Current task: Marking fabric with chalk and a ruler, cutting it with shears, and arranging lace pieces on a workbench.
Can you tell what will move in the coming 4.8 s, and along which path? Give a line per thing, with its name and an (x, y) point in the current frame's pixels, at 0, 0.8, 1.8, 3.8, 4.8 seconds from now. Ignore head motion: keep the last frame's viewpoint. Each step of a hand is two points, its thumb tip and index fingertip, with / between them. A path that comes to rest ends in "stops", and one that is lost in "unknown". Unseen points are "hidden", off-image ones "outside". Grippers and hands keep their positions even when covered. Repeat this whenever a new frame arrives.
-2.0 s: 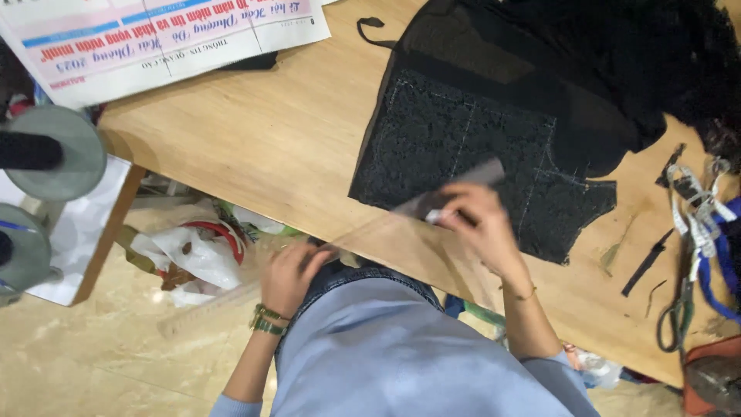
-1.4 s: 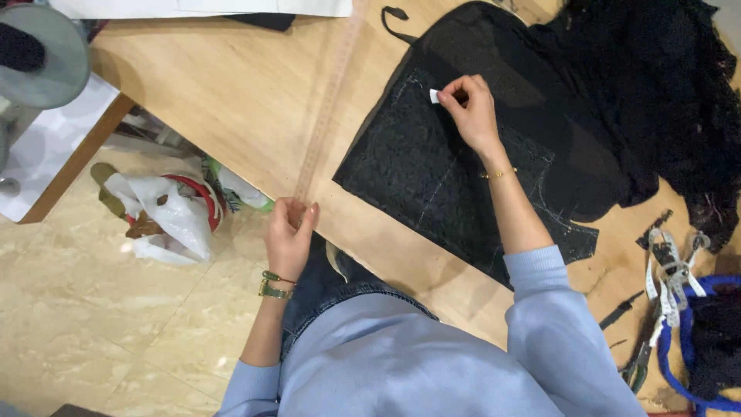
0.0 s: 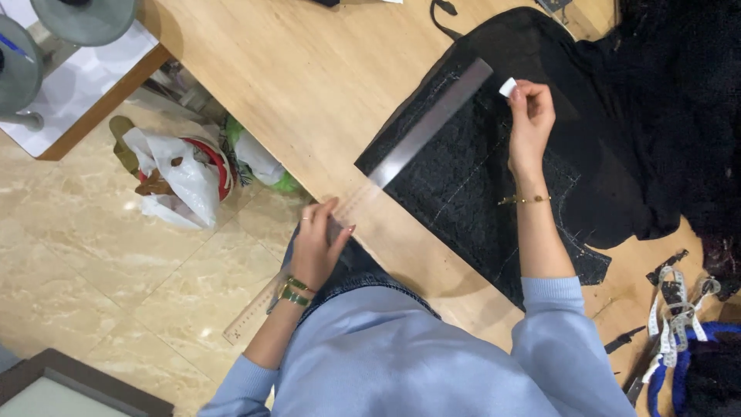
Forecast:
long clear ruler: (359, 200) (361, 204) (435, 82) hidden hidden
white tailor's chalk: (507, 87) (463, 104) (576, 361) hidden hidden
left hand: (353, 228)/(336, 203) (357, 219)/(351, 199) (359, 120)/(360, 104) (621, 410)/(654, 391) outside
right hand: (517, 90)/(516, 96) (466, 101)/(471, 106) (585, 369)/(579, 368) unknown

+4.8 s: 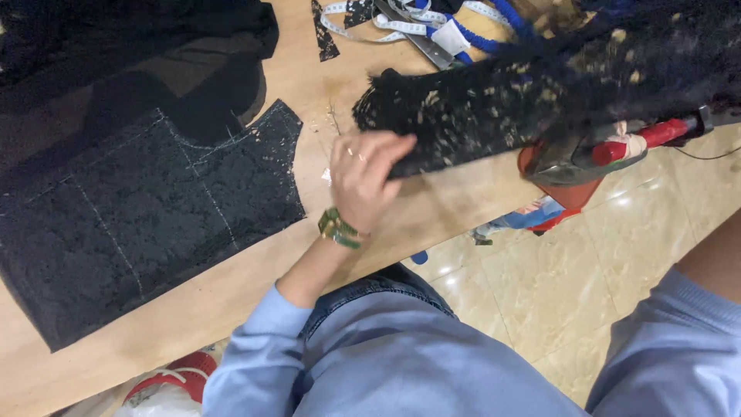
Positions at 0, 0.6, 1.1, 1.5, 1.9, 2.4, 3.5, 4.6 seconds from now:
white tailor's chalk: hidden (601, 121) (650, 111) (582, 83) (526, 60) (388, 124) (356, 226) (333, 228)
black lace sleeve piece: (544, 93) (481, 138) (490, 145) (524, 167) (458, 140) (445, 150) stops
left hand: (403, 164)/(415, 145) (428, 246)/(430, 239) (413, 236)/(424, 232) (369, 178)/(371, 170) (363, 217)/(359, 203) (308, 269)/(305, 261) (151, 338)/(152, 333) outside

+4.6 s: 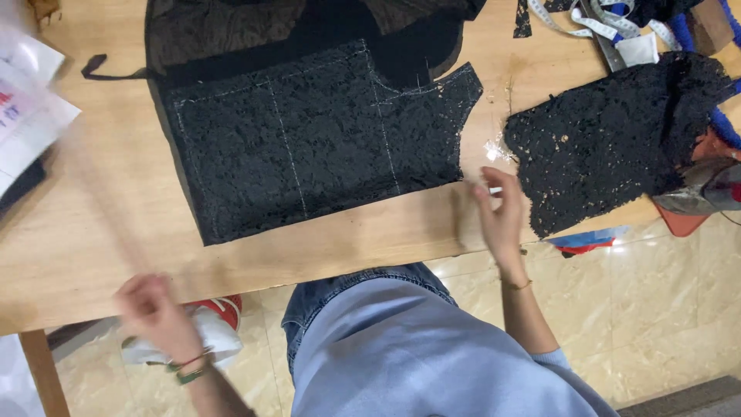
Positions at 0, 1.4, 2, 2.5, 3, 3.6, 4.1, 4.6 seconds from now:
long clear ruler: (88, 195) (567, 118) (554, 102) stops
dark-handled tailor's shears: (610, 53) (610, 53) (598, 53) (628, 13) (698, 11) (592, 95) (604, 96) (604, 96)
white measuring tape: (585, 20) (585, 20) (585, 20) (585, 20) (585, 20) (585, 20) (598, 2) (560, 23)
left hand: (157, 276)/(149, 279) (494, 208)/(498, 197) (429, 236)/(431, 225) (404, 258)/(406, 250) (382, 261)/(384, 252) (408, 251)/(410, 240) (460, 224)/(459, 216) (450, 226)/(448, 220)
right hand: (478, 186)/(483, 169) (582, 127)/(577, 127) (612, 56)/(612, 52) (627, 31)/(638, 17) outside (576, 76)/(592, 64) (567, 47)/(591, 29) outside

